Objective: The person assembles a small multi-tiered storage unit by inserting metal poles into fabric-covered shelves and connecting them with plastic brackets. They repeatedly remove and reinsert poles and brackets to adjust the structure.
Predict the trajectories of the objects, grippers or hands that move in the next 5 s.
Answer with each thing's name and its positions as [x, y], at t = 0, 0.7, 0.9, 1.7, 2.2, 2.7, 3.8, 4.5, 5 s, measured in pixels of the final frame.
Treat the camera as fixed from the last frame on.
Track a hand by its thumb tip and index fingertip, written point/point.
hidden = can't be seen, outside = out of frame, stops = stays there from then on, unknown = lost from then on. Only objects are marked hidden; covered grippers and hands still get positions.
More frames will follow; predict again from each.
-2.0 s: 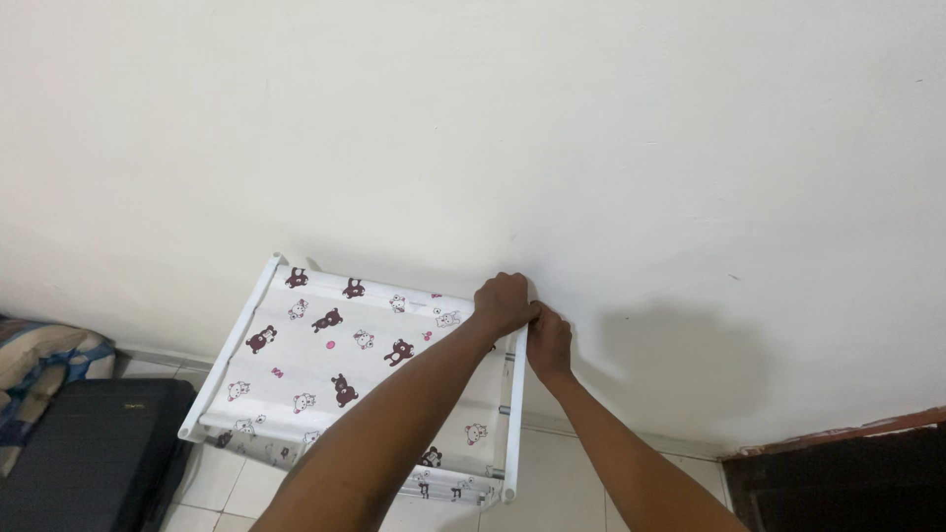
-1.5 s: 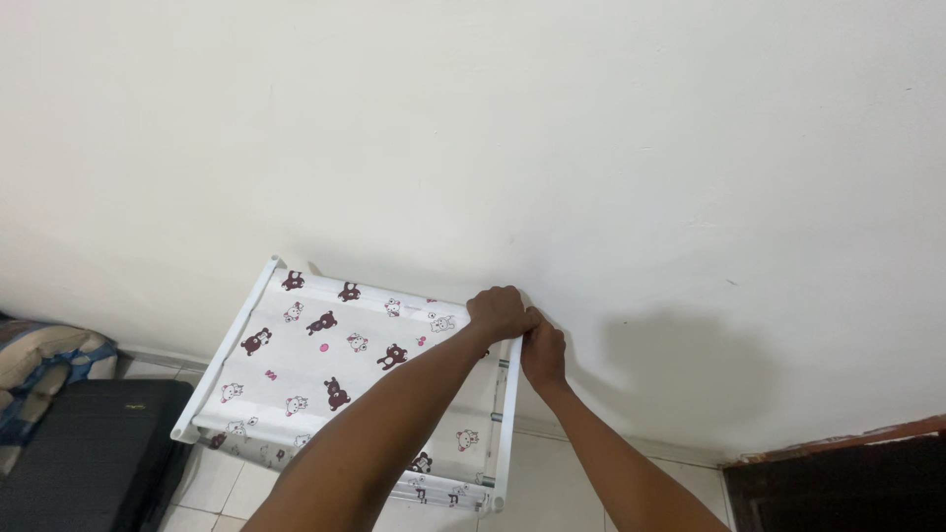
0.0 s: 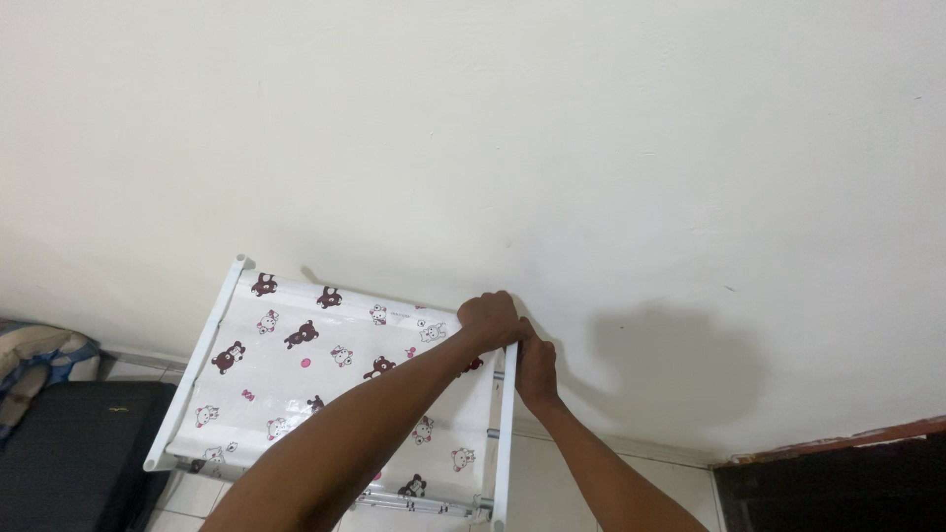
bear-print fabric shelf cover: [340, 380] [361, 377] [348, 350] [437, 361] [582, 512] outside hidden hidden hidden
white plastic bracket: [198, 359] [207, 357] [187, 314] [271, 279] [406, 361] outside hidden hidden hidden
white plastic bracket: [506, 421] [527, 408] [516, 411] [613, 464] outside hidden hidden hidden hidden
left hand: [532, 325]/[508, 316] [549, 286]/[526, 296] [564, 283]/[531, 289] [256, 323]/[282, 331] [390, 400]/[410, 377] outside unknown
right hand: [519, 339]/[516, 333] [541, 314]/[521, 320] [533, 337]/[520, 324] [653, 403]/[637, 384] outside unknown

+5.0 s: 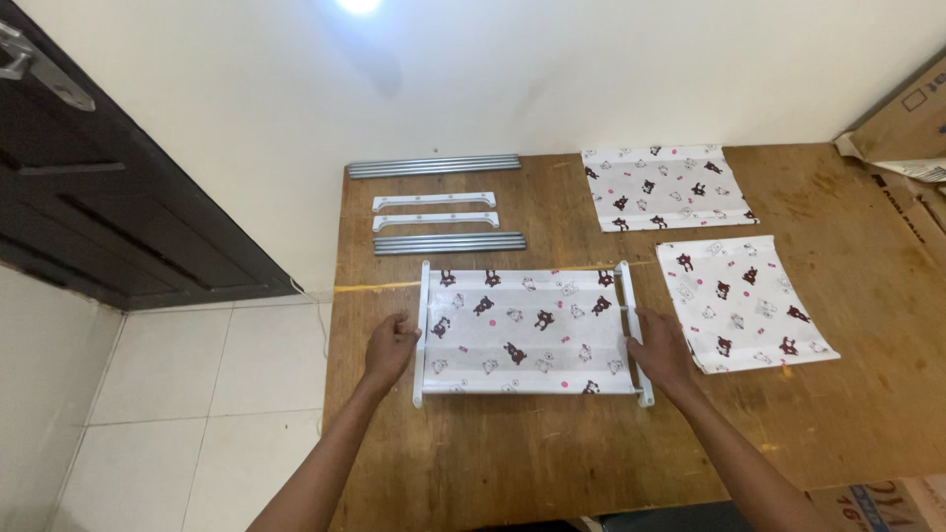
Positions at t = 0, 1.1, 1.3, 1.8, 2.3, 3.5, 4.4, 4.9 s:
bear-print fabric shelf cover: [525, 330] [534, 353] [536, 344] [541, 340] [537, 327] [536, 347] [532, 345] [540, 339]
white plastic bracket: [421, 331] [429, 350] [435, 349] [436, 354] [430, 335] [430, 340] [427, 335] [434, 321]
white plastic bracket: [634, 330] [649, 343] [655, 326] [654, 316] [656, 313] [643, 342] [637, 342] [647, 348]
left hand: [420, 335]/[406, 323] [456, 280]/[441, 266] [454, 282]/[432, 271] [455, 288]/[425, 277] [430, 278]/[410, 259] [444, 314]/[448, 305] [446, 313]/[440, 307] [433, 332]/[437, 332]
right hand: [630, 340]/[642, 309] [450, 275]/[457, 277] [452, 279]/[459, 276] [453, 279]/[456, 279] [448, 271]/[452, 269] [442, 312]/[446, 308] [444, 308]/[446, 307] [451, 304]/[451, 292]

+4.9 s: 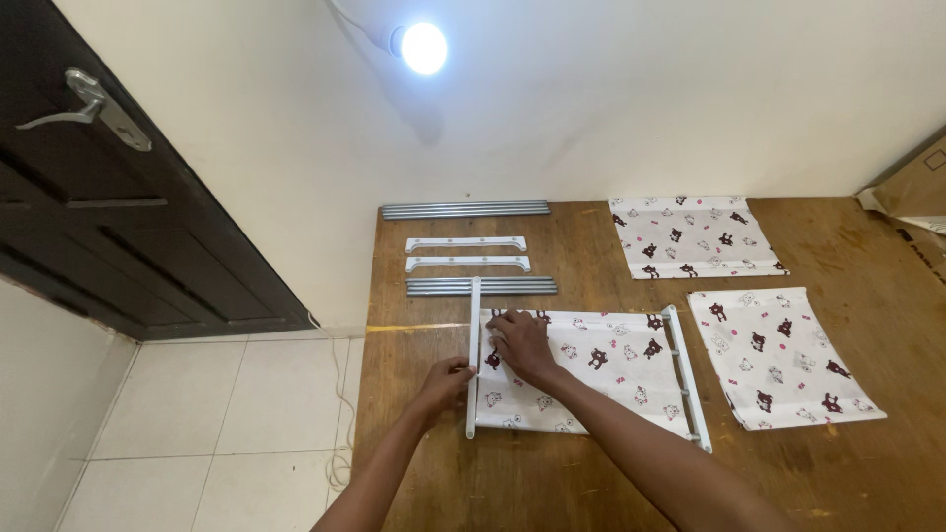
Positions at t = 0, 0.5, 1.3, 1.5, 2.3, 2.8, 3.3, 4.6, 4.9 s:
bear-print fabric shelf cover: [581, 371] [581, 369] [577, 370] [575, 367] [566, 350] [569, 355] [565, 358] [568, 383] [568, 383]
white plastic bracket: [473, 356] [475, 352] [464, 347] [460, 348] [464, 342] [467, 344] [471, 314] [476, 250] [463, 231]
white plastic bracket: [687, 377] [687, 372] [681, 375] [680, 368] [669, 343] stops
left hand: [474, 366]/[475, 367] [481, 375]/[479, 372] [483, 376]/[469, 366] [476, 371]/[469, 367] [467, 399]/[466, 396] [485, 405]/[484, 389] [460, 356]/[456, 359] [415, 252]/[413, 253] [412, 287]/[386, 271]
right hand: [492, 339]/[491, 326] [483, 379]/[485, 371] [485, 376]/[486, 370] [480, 375]/[483, 369] [487, 417]/[480, 398] [489, 413]/[490, 407] [488, 411]/[489, 382] [542, 259]/[542, 253] [587, 291]/[587, 281]

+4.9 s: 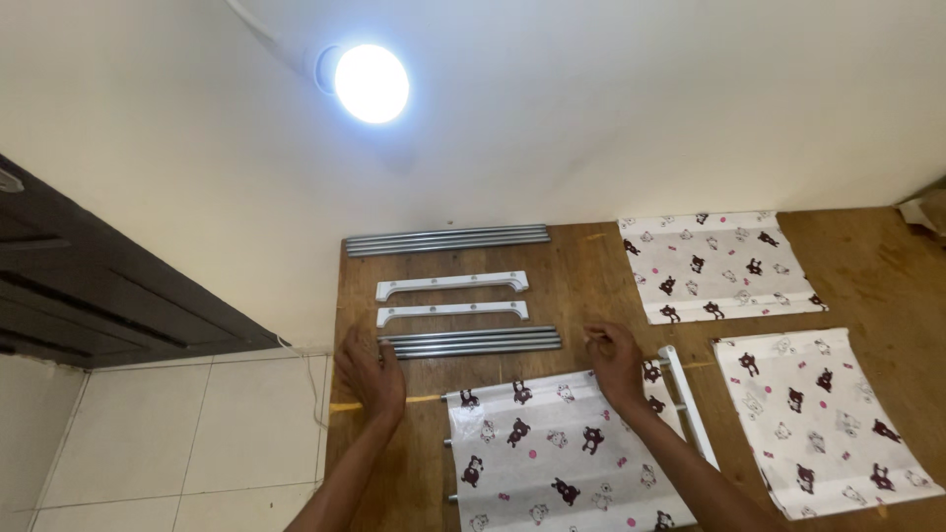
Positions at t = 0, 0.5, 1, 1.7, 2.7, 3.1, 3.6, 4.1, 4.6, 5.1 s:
bear-print fabric shelf cover: [565, 458] [566, 422] [484, 415] [403, 417] [203, 352] [519, 319] [734, 297] [725, 265] [699, 289] [696, 270]
white plastic bracket: [696, 421] [686, 393] [680, 393] [684, 427] stops
silver metal pole: hidden hidden [613, 342] [552, 367] [552, 367] [552, 367] [552, 367] [552, 367] [552, 367] [562, 368]
silver metal pole: hidden hidden [625, 385] [557, 413] stops
silver metal pole: hidden hidden [630, 418] [556, 442] stops
silver metal pole: hidden hidden [644, 478] [564, 508] stops
left hand: [386, 343]/[355, 324] [459, 439]/[445, 446] [382, 429]/[373, 434] [281, 437]/[270, 430] [116, 331]/[103, 281] [358, 270]/[348, 231] [608, 276]/[580, 245] [638, 304]/[615, 281] [639, 353]/[626, 331] [634, 375]/[633, 361]
right hand: [590, 340]/[590, 327] [690, 419]/[686, 397] [684, 417]/[678, 398] [545, 414]/[561, 373] [505, 362]/[519, 333] [685, 311]/[633, 325] [860, 317]/[864, 313] [821, 307]/[834, 293] [783, 322]/[799, 322] [701, 363]/[700, 351]

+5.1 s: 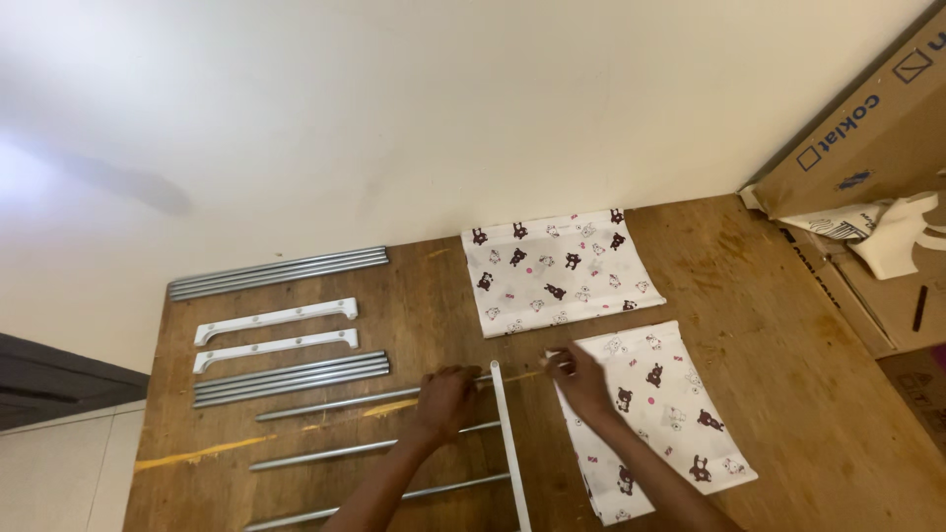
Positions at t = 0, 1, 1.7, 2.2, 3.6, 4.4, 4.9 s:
white plastic bracket: [511, 448] [506, 449] [468, 497] [468, 497] [493, 450] [403, 384] [380, 406]
silver metal pole: [372, 399] [280, 440] [245, 418] [272, 351] [269, 263] stops
silver metal pole: [372, 446] [372, 446] [372, 446] [372, 446] [372, 446] [224, 377] [182, 396]
silver metal pole: [377, 502] [377, 502] [377, 502] [377, 502] [377, 502] [255, 424] [205, 481]
silver metal pole: outside outside outside hidden hidden [251, 498] outside
left hand: [474, 386]/[478, 370] [429, 392]/[433, 383] [293, 402]/[299, 394] [134, 369]/[127, 381] [313, 386]/[317, 372] [398, 352]/[409, 331] [396, 339]/[392, 344]
right hand: [546, 363]/[549, 349] [487, 370]/[488, 352] [416, 386]/[412, 379] [412, 316]/[417, 310] [510, 392]/[525, 395] [432, 338]/[432, 327] [415, 354]/[412, 342]

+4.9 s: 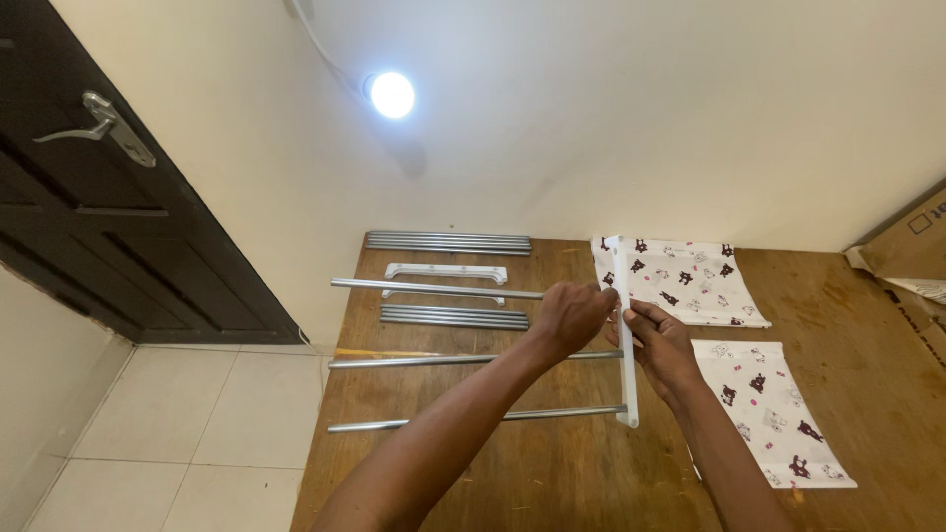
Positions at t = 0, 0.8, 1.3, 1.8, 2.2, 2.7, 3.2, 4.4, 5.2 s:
white plastic bracket: [625, 331] [592, 364] [609, 372] [609, 372] [609, 372] [609, 372] [609, 372] [612, 264] [601, 326]
silver metal pole: [470, 291] [437, 308] [447, 280] [483, 255] [473, 253] [472, 254] [456, 241] stops
silver metal pole: [473, 359] [487, 368] [504, 351] [504, 351] [504, 351] [504, 351] [504, 351] [447, 276] [423, 309]
silver metal pole: [473, 418] [484, 406] [493, 386] [493, 386] [493, 386] [493, 386] [493, 386] [452, 332] [475, 350]
left hand: [604, 302]/[598, 305] [535, 313]/[543, 304] [544, 293]/[552, 289] [399, 256]/[390, 231] [391, 251]/[372, 237] [392, 252]/[375, 241] [402, 287]/[396, 278] [585, 298]/[586, 293] [543, 307]/[537, 308]
right hand: [628, 312]/[619, 305] [593, 347]/[591, 345] [572, 304]/[562, 310] [584, 257]/[575, 257] [570, 254]/[574, 251] [565, 263]/[562, 258] [616, 330]/[615, 318] [611, 298]/[606, 286] [599, 344]/[594, 339]

